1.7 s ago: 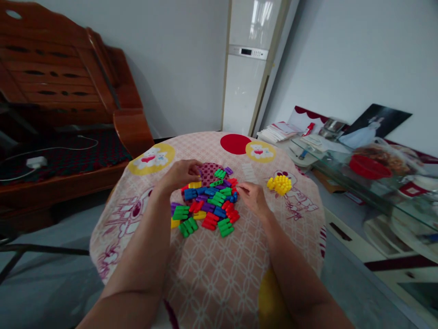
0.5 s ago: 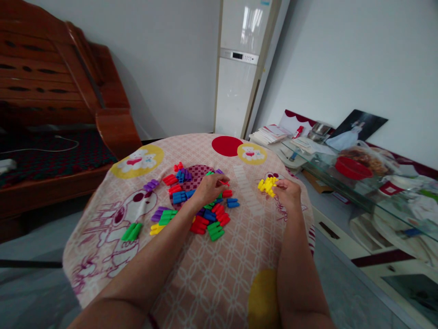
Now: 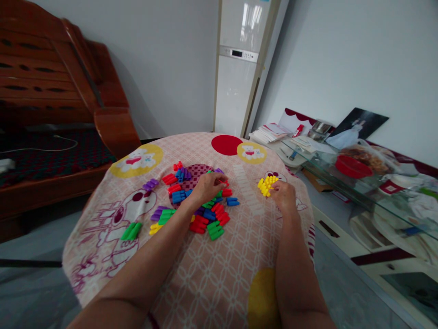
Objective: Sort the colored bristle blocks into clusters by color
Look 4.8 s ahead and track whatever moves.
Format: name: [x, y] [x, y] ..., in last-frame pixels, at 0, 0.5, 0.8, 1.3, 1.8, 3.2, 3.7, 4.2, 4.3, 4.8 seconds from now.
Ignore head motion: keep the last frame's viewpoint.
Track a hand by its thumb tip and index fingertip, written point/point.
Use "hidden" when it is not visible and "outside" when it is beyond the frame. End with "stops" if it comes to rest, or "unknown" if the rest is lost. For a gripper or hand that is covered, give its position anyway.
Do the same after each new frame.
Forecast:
yellow bristle block: [189, 219] [189, 219] [187, 220] [184, 221] [188, 209] [280, 190] hidden hidden hidden hidden
yellow bristle block: [155, 229] [155, 229] [155, 229] [155, 229] [155, 229] [155, 229] [155, 229] [166, 218] [189, 198] [290, 184]
left hand: [225, 185]/[228, 181] [201, 170]/[202, 166] [183, 163]/[184, 160] [188, 164]/[188, 161] [190, 165]/[190, 162] [174, 166]/[174, 163] [162, 164]/[165, 162] [165, 164]/[166, 161] [166, 164]/[168, 161] [176, 168]/[177, 165]
right hand: [272, 189]/[270, 188] [217, 203]/[214, 202] [184, 220]/[181, 216] [186, 216]/[187, 215] [188, 210]/[189, 210] [287, 188]/[283, 184] [171, 229]/[167, 228] [170, 219]/[169, 219] [189, 200]/[188, 199] [293, 184]/[292, 180]

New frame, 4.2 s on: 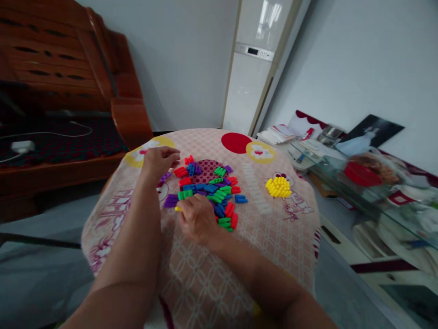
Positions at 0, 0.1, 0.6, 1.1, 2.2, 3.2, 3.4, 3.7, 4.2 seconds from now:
yellow bristle block: [179, 208] [202, 191] [299, 187] [288, 189] hidden hidden hidden hidden hidden
left hand: [180, 156]/[181, 154] [181, 156]/[182, 154] [190, 161]/[191, 159] [191, 161]/[191, 159] [196, 164]/[196, 163] [184, 166]/[186, 164] [185, 166]/[187, 165] [195, 172]/[197, 165] [199, 171]/[200, 174]
right hand: [182, 210]/[181, 210] [202, 193]/[200, 192] [302, 186]/[301, 183] [296, 186]/[293, 187] [258, 181]/[256, 175] [220, 177]/[216, 173] [230, 172]/[228, 165] [227, 178]/[222, 171] [230, 176]/[228, 170]

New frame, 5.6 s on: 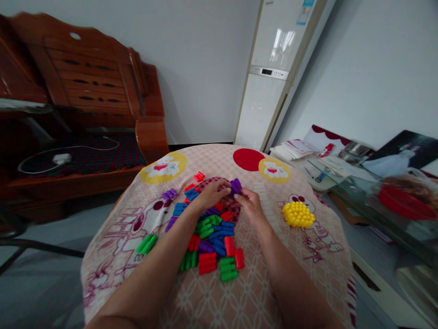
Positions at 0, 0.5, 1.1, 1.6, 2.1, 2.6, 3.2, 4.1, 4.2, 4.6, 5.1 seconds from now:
purple bristle block: [236, 185] [239, 190] [239, 190] [239, 190] [239, 190] [239, 190] [239, 190] [246, 195] [250, 196] [267, 198] hidden
purple bristle block: [232, 190] [233, 196] [256, 193] [258, 193] [261, 195] [261, 195] [261, 195] [261, 195] [261, 195] [261, 195] hidden
purple bristle block: hidden hidden hidden [228, 193] [232, 194] [266, 195] hidden hidden hidden hidden hidden
left hand: [234, 191]/[234, 190] [231, 190]/[229, 191] [228, 189]/[226, 191] [228, 191]/[229, 190] [232, 197]/[234, 193] [229, 194]/[230, 193] [228, 193]/[229, 192] [229, 194]/[230, 193] [229, 194]/[230, 194] [228, 194]/[230, 193] [217, 186]/[217, 185]
right hand: [234, 195]/[232, 190] [237, 196]/[236, 193] [261, 194]/[258, 193] [262, 190]/[260, 187] [236, 196]/[235, 201] [267, 194]/[267, 199] [251, 193]/[250, 191] [243, 199]/[239, 200] unknown

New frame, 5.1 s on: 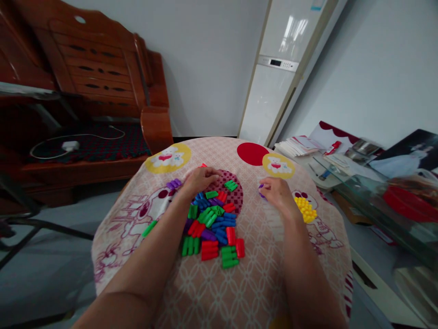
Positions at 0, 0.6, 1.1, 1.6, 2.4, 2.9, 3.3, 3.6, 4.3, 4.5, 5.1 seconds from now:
purple bristle block: [216, 202] [216, 202] [222, 201] [228, 202] [259, 188] hidden hidden hidden hidden hidden hidden
purple bristle block: hidden hidden hidden hidden hidden [230, 192] [225, 192] [229, 196] [264, 194] [263, 194] hidden
left hand: [220, 178]/[221, 177] [213, 177]/[213, 177] [212, 205]/[218, 201] [218, 203]/[224, 203] [226, 195]/[228, 195] [231, 189]/[232, 187] [228, 187]/[227, 185] [233, 190]/[233, 185] [206, 180]/[207, 178] [191, 183]/[193, 183] [195, 186]/[198, 182]

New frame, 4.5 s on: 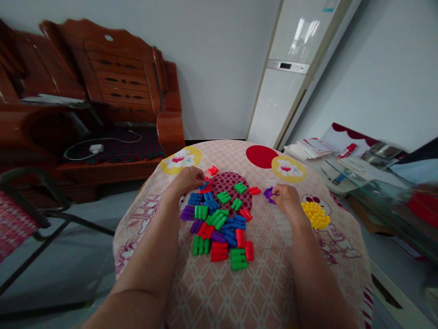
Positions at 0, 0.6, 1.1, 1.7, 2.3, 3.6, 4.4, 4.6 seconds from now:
purple bristle block: hidden hidden [204, 205] [210, 209] [288, 185] hidden hidden hidden
purple bristle block: [196, 226] [196, 226] [196, 226] [196, 226] [196, 226] [196, 226] [202, 225] [229, 202]
red bristle block: [220, 251] [220, 251] [215, 256] [212, 265] stops
left hand: [202, 184]/[203, 184] [205, 187]/[208, 183] [197, 181]/[199, 180] [204, 183]/[206, 182] [213, 182]/[214, 181] stops
right hand: [272, 196]/[271, 196] [239, 200]/[236, 201] [225, 210]/[220, 202] [210, 211]/[206, 213] [291, 187]/[289, 181] [272, 185]/[271, 181] [201, 227]/[197, 226] [233, 201]/[228, 201]

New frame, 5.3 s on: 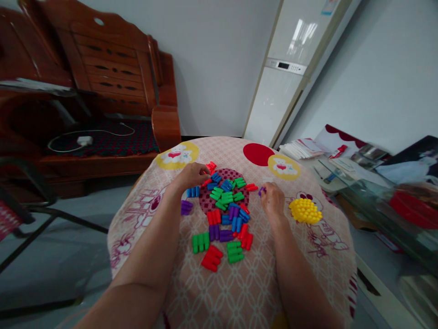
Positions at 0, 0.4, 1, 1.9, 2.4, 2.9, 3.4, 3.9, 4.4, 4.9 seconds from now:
purple bristle block: [186, 207] [186, 207] [188, 206] [270, 190] hidden hidden hidden hidden hidden hidden
purple bristle block: [226, 235] [226, 235] [226, 235] [226, 235] [226, 235] [224, 233] [250, 202] [277, 197] [271, 195] hidden
right hand: [265, 190]/[262, 190] [214, 208]/[209, 203] [189, 219]/[187, 217] [274, 192]/[268, 190] [264, 194]/[259, 194] [227, 233]/[224, 232] [255, 199]/[252, 201] [282, 196]/[277, 199] [271, 191]/[270, 194] [226, 218]/[229, 216]

